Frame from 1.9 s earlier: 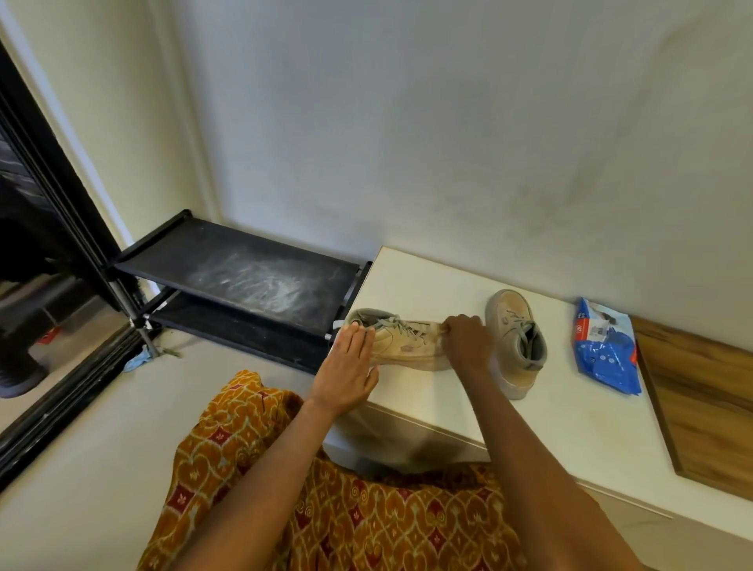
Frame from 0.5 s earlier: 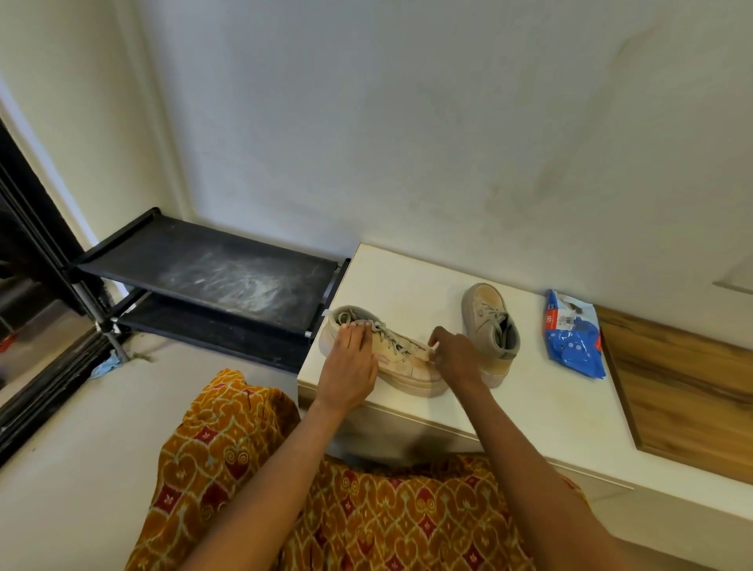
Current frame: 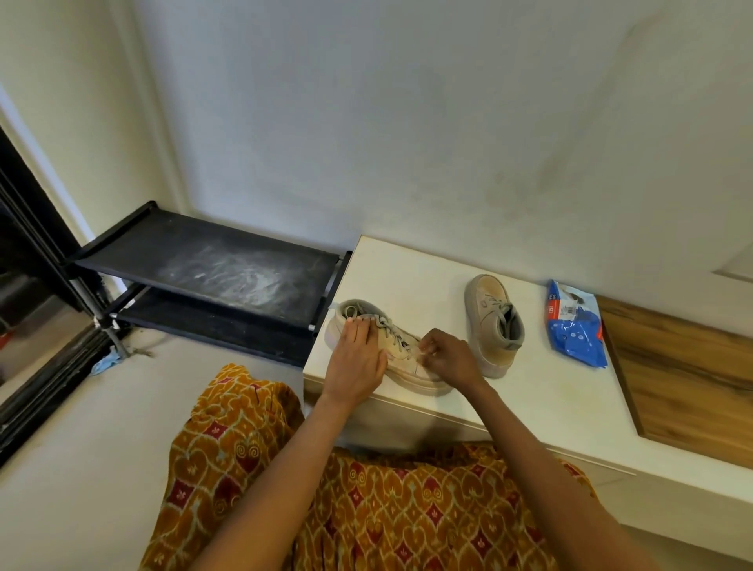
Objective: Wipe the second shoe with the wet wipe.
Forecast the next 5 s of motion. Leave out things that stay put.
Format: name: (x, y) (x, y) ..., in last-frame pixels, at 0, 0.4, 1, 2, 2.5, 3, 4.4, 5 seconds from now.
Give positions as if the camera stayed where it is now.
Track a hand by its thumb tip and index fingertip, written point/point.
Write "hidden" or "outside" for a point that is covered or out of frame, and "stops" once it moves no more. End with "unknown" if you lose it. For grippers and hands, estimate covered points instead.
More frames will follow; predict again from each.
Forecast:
crumpled wet wipe: (421, 354) (423, 355) (444, 362) (437, 363) (433, 363) hidden hidden (430, 384)
left hand: (383, 348)/(371, 329) (388, 355)/(372, 331) (401, 365)/(372, 330) (399, 367)/(374, 322) stops
right hand: (422, 360)/(421, 351) (424, 361)/(421, 354) (446, 362)/(446, 360) (416, 364)/(416, 364) (438, 360)/(432, 356) (432, 349)/(429, 347) (439, 363)/(443, 363) (439, 389)/(439, 381)

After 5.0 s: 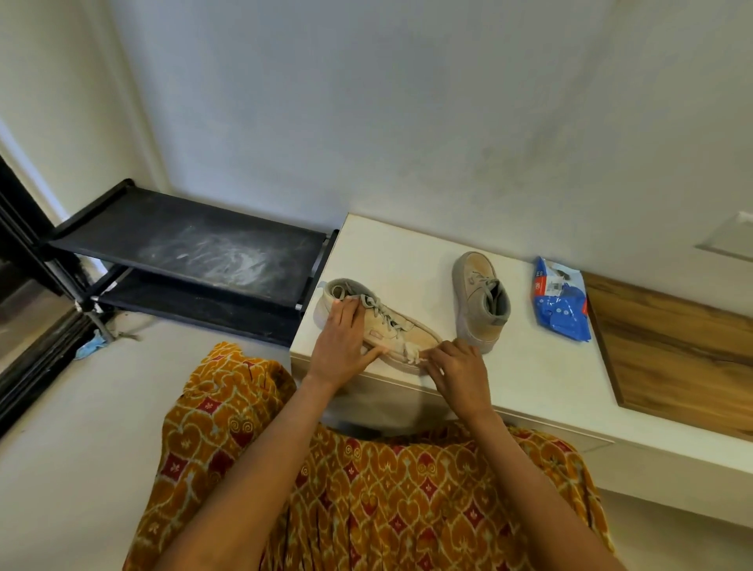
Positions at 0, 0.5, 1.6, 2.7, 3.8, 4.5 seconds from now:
beige high-top sneaker: (379, 328) (374, 321) (381, 327) (388, 330) (392, 319) (394, 320)
crumpled wet wipe: (418, 360) hidden (427, 336) (417, 348) (417, 332) (410, 315)
left hand: (388, 349)/(360, 303) (384, 347)/(363, 303) (388, 356)/(362, 306) (394, 359)/(372, 301) (396, 329)/(392, 277) (396, 345)/(398, 280)
right hand: (426, 365)/(426, 357) (373, 350)/(374, 343) (430, 330)/(430, 333) (422, 345)/(430, 345) (421, 334)/(416, 329) (416, 315)/(409, 313)

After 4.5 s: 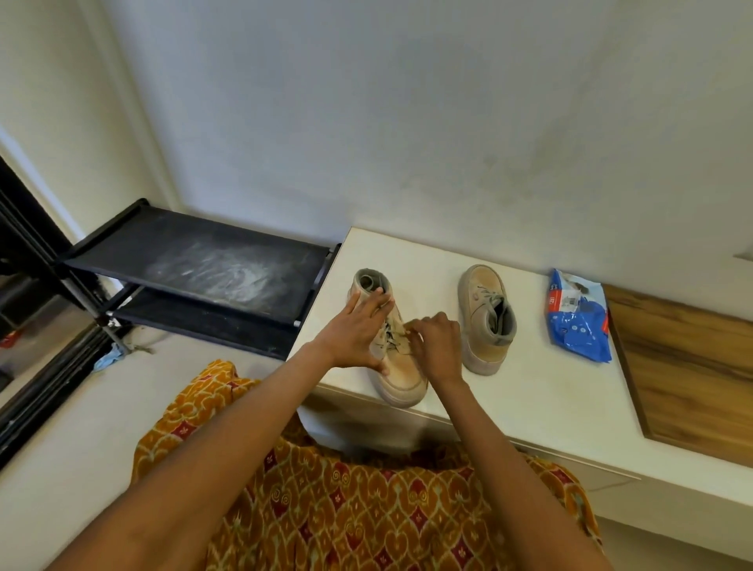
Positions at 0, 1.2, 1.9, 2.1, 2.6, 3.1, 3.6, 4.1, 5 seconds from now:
beige high-top sneaker: (389, 339) (389, 338) (389, 338) (390, 338) (381, 321) (381, 321) (379, 318) (382, 317) (384, 313)
crumpled wet wipe: (407, 333) (418, 354) (417, 369) (420, 380) (405, 370) (399, 351) (393, 339) (390, 343) (370, 368)
left hand: (391, 366)/(393, 296) (390, 369)/(392, 296) (388, 370)/(391, 296) (383, 380)/(379, 305) (361, 372)/(364, 367) (386, 382)/(371, 351) (385, 378)/(371, 341) (373, 373)/(366, 349) (367, 369)/(361, 350)
right hand: (414, 333)/(407, 331) (432, 355)/(418, 352) (430, 365)/(422, 358) (433, 378)/(425, 368) (414, 370)/(408, 361) (409, 350)/(404, 342) (405, 334)/(395, 329) (397, 336)/(389, 329) (376, 376)/(375, 363)

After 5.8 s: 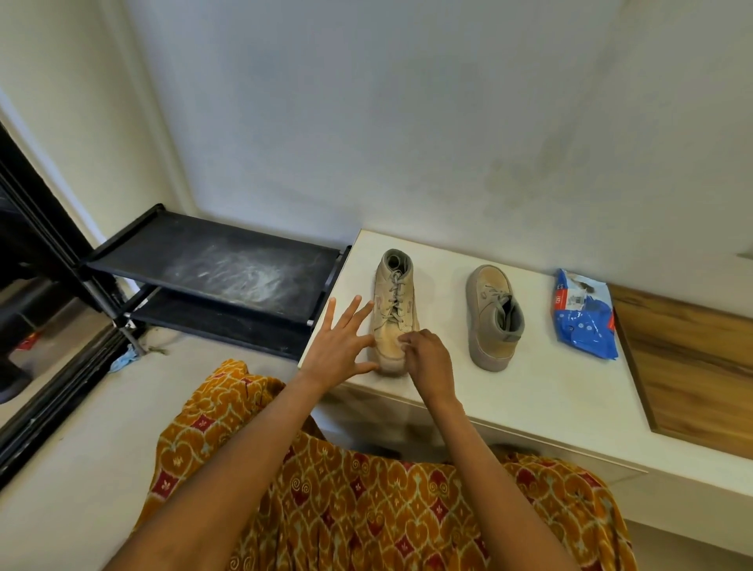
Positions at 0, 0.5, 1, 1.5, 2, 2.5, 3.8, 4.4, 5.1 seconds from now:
beige high-top sneaker: (394, 311) (401, 325) (399, 331) (398, 331) (400, 330) (395, 331) (392, 355) stops
crumpled wet wipe: (402, 343) (407, 334) (412, 326) (421, 310) (441, 299) (416, 320) (426, 330) (430, 326) (400, 371)
left hand: (380, 364)/(378, 343) (403, 295)/(402, 283) (408, 296)/(409, 294) (418, 295)/(419, 286) (417, 293)/(420, 294) (411, 295)/(414, 295) (412, 331)/(406, 332) (416, 326)/(414, 326) (406, 331)/(410, 322)
right hand: (404, 345)/(401, 336) (392, 350)/(389, 344) (416, 331)/(417, 325) (426, 313)/(426, 304) (446, 304)/(446, 301) (423, 332)/(424, 326) (432, 335)/(436, 331) (437, 331)/(438, 327) (406, 378)/(407, 368)

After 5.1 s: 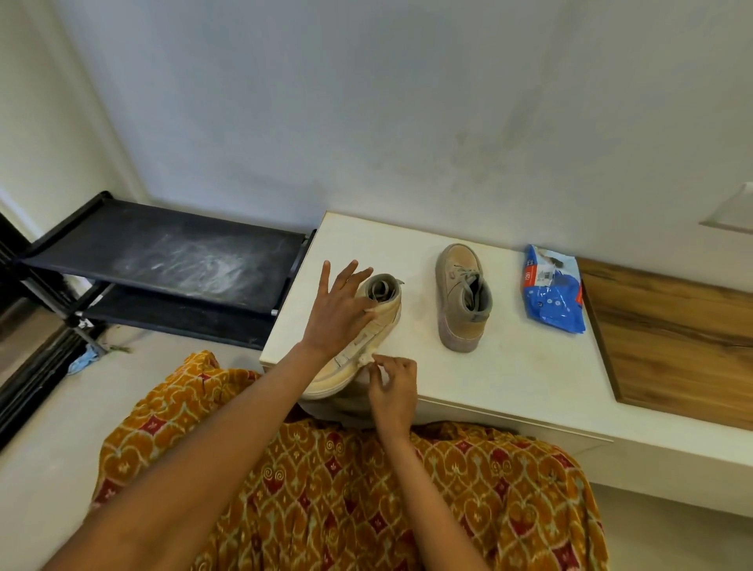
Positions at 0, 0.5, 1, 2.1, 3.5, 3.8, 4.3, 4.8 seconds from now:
beige high-top sneaker: (358, 340) (359, 340) (359, 340) (361, 340) (357, 319) (356, 316) (352, 312) (350, 311)
crumpled wet wipe: (367, 358) (365, 360) (383, 325) (379, 341) (378, 349) (386, 310) (374, 331) (367, 302)
left hand: (372, 317)/(375, 307) (376, 298)/(367, 299) (373, 300)/(368, 303) (378, 305)/(375, 302) (360, 296)/(366, 275) (356, 291)/(356, 266) (341, 289)/(330, 268) (342, 288)/(332, 265)
right hand: (373, 365)/(374, 355) (368, 368)/(370, 359) (385, 335)/(385, 329) (379, 351)/(381, 348) (384, 355)/(384, 347) (392, 314)/(390, 306) (382, 331)/(371, 323) (377, 295)/(373, 295)

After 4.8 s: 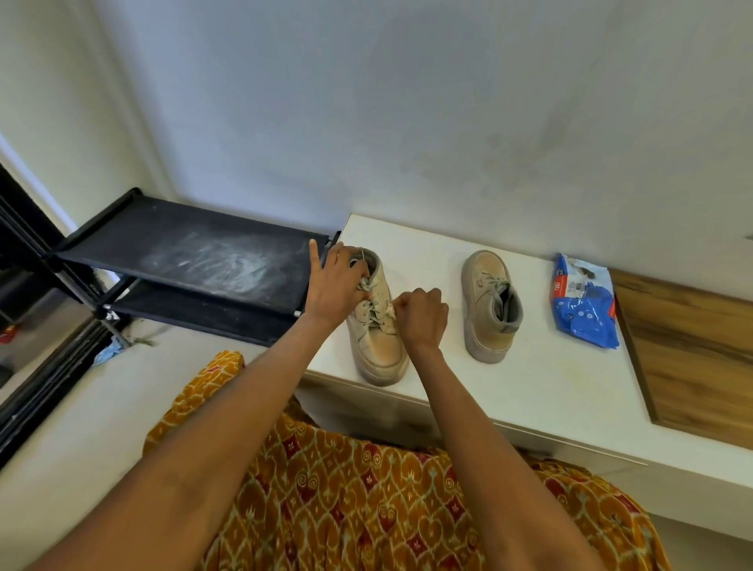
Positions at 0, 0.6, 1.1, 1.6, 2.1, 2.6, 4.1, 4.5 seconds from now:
crumpled wet wipe: (392, 307) (404, 354) (409, 334) (403, 364) (400, 354) (431, 319) (402, 303) (394, 317)
left hand: (368, 292)/(358, 269) (370, 292)/(364, 269) (358, 281)/(347, 266) (361, 279)/(350, 270) (348, 284)/(341, 279) (359, 312)/(346, 312) (375, 319)/(367, 304) (372, 337)/(372, 305)
right hand: (403, 301)/(398, 301) (413, 349)/(412, 349) (413, 327)/(411, 330) (412, 358)/(413, 358) (411, 350)/(413, 350) (441, 317)/(438, 316) (416, 300)/(413, 300) (394, 313)/(396, 312)

